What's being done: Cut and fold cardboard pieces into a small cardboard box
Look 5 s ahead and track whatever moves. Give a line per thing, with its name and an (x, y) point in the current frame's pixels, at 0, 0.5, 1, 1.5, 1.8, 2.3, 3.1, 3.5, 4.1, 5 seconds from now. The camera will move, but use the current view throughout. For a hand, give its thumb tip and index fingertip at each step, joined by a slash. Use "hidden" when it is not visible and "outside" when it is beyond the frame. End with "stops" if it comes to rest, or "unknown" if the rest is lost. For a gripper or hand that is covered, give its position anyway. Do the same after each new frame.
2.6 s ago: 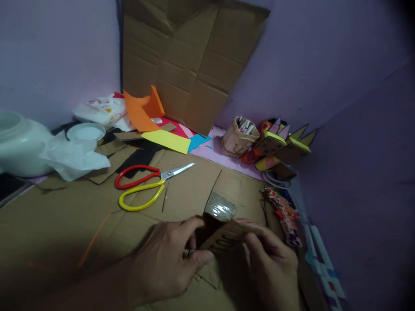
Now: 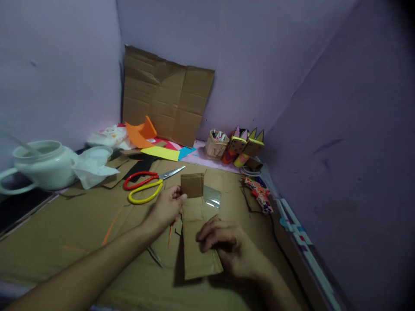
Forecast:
creased brown cardboard strip: (196, 226) (198, 223) (198, 223) (198, 220) (195, 223) (195, 250) (204, 247) (203, 250) (205, 252) (205, 257)
left hand: (188, 195)/(188, 194) (185, 189)/(184, 190) (182, 187)/(181, 190) (186, 190)/(184, 198) (185, 191)/(181, 200) (195, 211)/(189, 214) (201, 213)/(211, 192) (200, 212)/(207, 196) (197, 214)/(206, 199) (193, 213)/(193, 210)
right hand: (214, 249)/(200, 257) (209, 226)/(208, 210) (214, 251)/(204, 218) (211, 246)/(205, 215) (220, 206)/(224, 199) (195, 214)/(196, 209) (211, 215)/(209, 196) (210, 214)/(207, 196) (211, 216)/(211, 207) (212, 217)/(208, 209)

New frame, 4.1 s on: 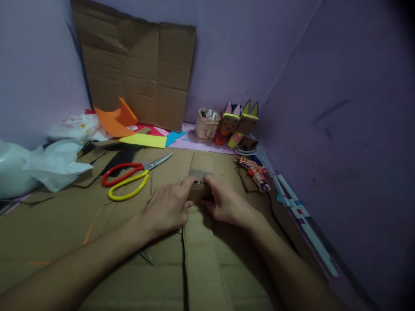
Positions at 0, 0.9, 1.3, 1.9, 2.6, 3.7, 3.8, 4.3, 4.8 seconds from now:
creased brown cardboard strip: (200, 242) (201, 247) (199, 245) (201, 167) (197, 200) (200, 190) (200, 191) (200, 187) (200, 185)
left hand: (190, 203)/(197, 186) (185, 202)/(184, 200) (184, 202)/(188, 197) (192, 206)/(202, 194) (178, 234)/(194, 223) (185, 220)/(194, 221) (188, 216)/(192, 220) (190, 204)/(183, 213) (190, 199)/(182, 210)
right hand: (205, 203)/(204, 194) (206, 204)/(201, 196) (204, 202)/(195, 194) (230, 180)/(235, 166) (207, 232)/(193, 225) (208, 220)/(200, 218) (206, 217)/(200, 218) (204, 207)/(211, 215) (202, 199)/(210, 210)

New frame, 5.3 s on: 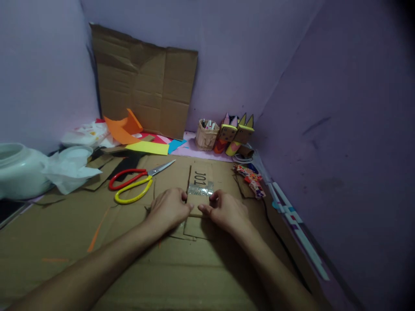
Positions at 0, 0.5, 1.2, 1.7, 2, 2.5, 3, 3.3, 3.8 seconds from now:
creased brown cardboard strip: (200, 190) (205, 192) (206, 197) (193, 186) (199, 185) (205, 186) (205, 190) (205, 192) (203, 196)
left hand: (191, 205)/(187, 204) (205, 207)/(200, 202) (198, 211)/(203, 205) (189, 199)/(193, 194) (195, 198)/(198, 198) (202, 205)/(205, 206) (205, 201)/(201, 209) (202, 202)/(199, 209) (201, 200)/(196, 210)
right hand: (202, 205)/(210, 205) (207, 202)/(204, 199) (204, 211)/(200, 205) (201, 213)/(200, 199) (205, 204)/(202, 207) (202, 205)/(204, 208) (208, 193)/(202, 197) (208, 194)/(201, 200) (206, 197)/(198, 203)

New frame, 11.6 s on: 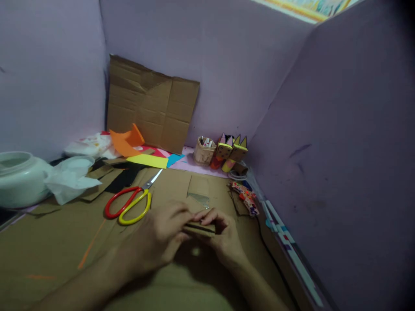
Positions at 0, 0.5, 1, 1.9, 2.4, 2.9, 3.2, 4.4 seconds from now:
creased brown cardboard strip: (200, 228) (187, 241) (187, 230) (187, 220) (187, 221) (191, 230) (187, 231) (188, 225)
left hand: (182, 227)/(192, 214) (178, 240)/(180, 253) (181, 229)/(189, 216) (180, 203)/(186, 207) (179, 203)/(190, 221) (188, 221)/(186, 228) (188, 220)/(185, 218) (187, 222)/(188, 214)
right hand: (195, 235)/(203, 227) (196, 244)/(187, 246) (199, 233)/(198, 203) (195, 234)/(194, 212) (195, 234)/(193, 237) (199, 241)/(192, 248) (201, 246)/(197, 244) (194, 235)/(194, 218)

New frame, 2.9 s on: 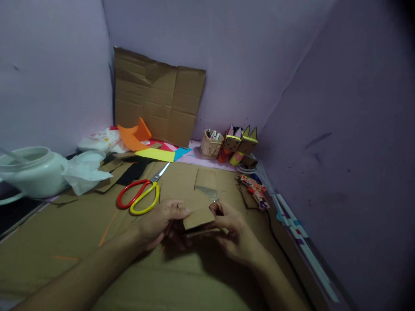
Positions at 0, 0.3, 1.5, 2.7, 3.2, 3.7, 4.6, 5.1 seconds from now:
creased brown cardboard strip: (199, 220) (195, 221) (196, 216) (203, 229) (202, 222) (202, 218) stops
left hand: (196, 212)/(194, 219) (196, 211)/(193, 209) (195, 212)/(196, 206) (196, 223)/(195, 236) (196, 213)/(189, 223) (197, 219)/(201, 200) (197, 211)/(203, 200) unknown
right hand: (207, 232)/(201, 238) (209, 236)/(206, 234) (202, 225)/(202, 209) (205, 218)/(204, 221) (213, 207)/(211, 211) (212, 202)/(203, 201) (212, 211)/(205, 192) (211, 203)/(199, 201)

